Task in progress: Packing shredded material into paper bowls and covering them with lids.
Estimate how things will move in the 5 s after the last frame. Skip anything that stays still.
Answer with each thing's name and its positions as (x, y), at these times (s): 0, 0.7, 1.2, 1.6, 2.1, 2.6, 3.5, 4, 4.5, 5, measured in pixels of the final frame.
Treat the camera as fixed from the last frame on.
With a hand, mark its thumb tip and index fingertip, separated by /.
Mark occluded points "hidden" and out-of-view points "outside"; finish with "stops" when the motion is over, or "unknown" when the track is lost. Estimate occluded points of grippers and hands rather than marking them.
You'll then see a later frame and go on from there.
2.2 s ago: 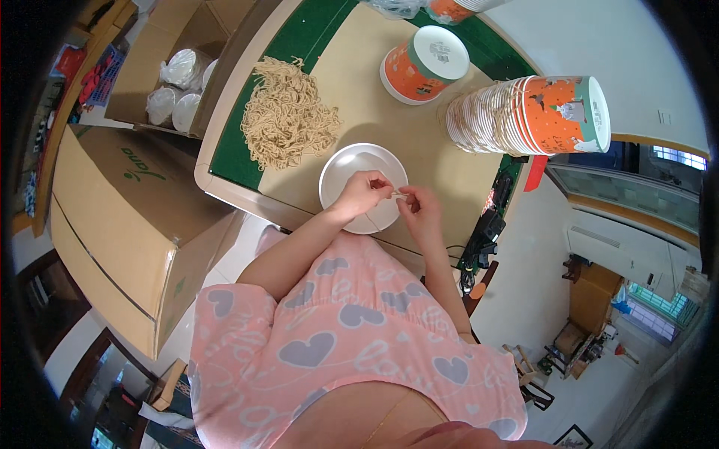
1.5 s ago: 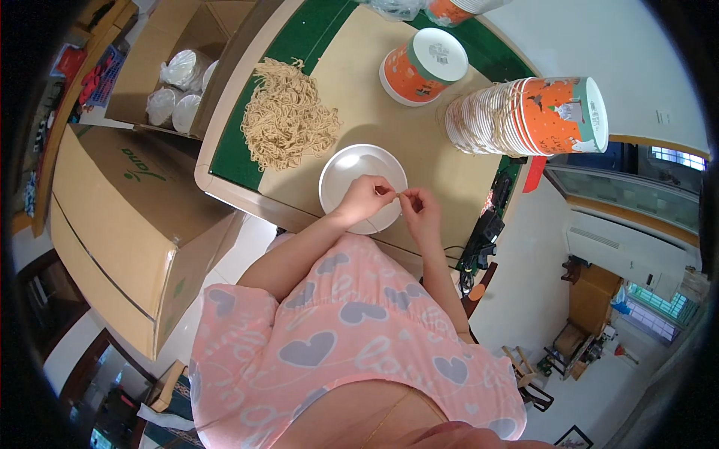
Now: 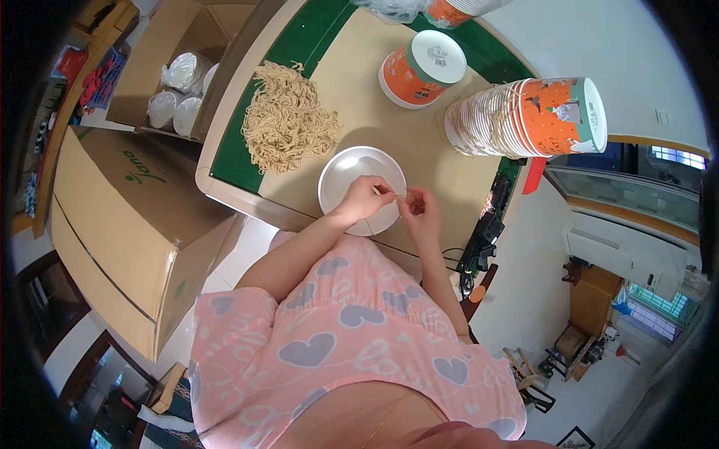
piece of tan twine: (398, 198) (401, 200) (409, 199) (409, 203) (412, 207) (411, 204) (399, 201) (392, 203) (401, 202) (399, 205)
left hand: (391, 196)/(390, 195) (394, 196)/(392, 194) (401, 208)/(406, 194) (404, 206)/(401, 202) (406, 210)/(402, 206) (401, 196)/(398, 189) (398, 184)/(396, 194) (398, 196)/(393, 204) (399, 197)/(399, 197) (398, 208)/(397, 207)
right hand: (403, 201)/(407, 196) (404, 208)/(411, 197) (415, 211)/(418, 200) (432, 207)/(436, 196) (421, 209)/(423, 210) (420, 210)/(422, 210) (403, 207)/(407, 204) (399, 209)/(402, 206) (403, 202)/(403, 202) (404, 201)/(402, 201)

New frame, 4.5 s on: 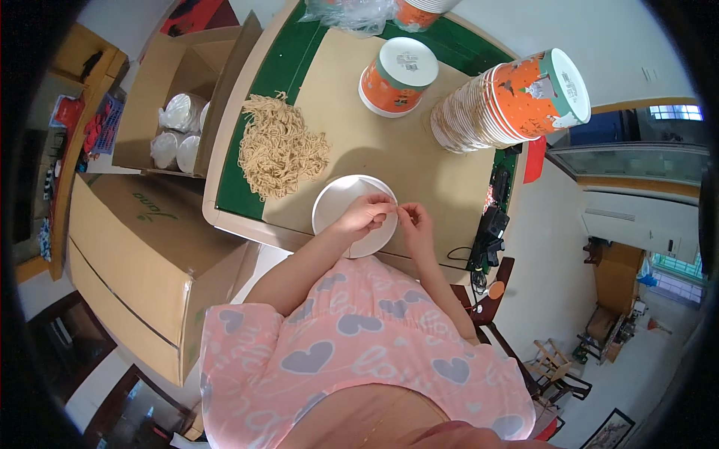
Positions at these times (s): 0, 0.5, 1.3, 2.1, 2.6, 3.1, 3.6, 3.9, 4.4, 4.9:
paper bowl with white interior: (355, 217) (351, 205) stops
piece of tan twine: (397, 210) (395, 212) (394, 212) (389, 212) (389, 213) (387, 211) (380, 210) stops
left hand: (392, 205)/(394, 205) (393, 216)/(392, 215) (387, 224)/(390, 219) (386, 213)/(385, 210) (387, 216)/(385, 213) (385, 209)/(383, 210) (377, 209)/(377, 210) stops
right hand: (399, 210)/(398, 210) (400, 209)/(398, 208) (397, 213)/(392, 213) (394, 215)/(392, 213) (394, 215)/(390, 214) (391, 215)/(389, 213) (383, 218)/(387, 211) stops

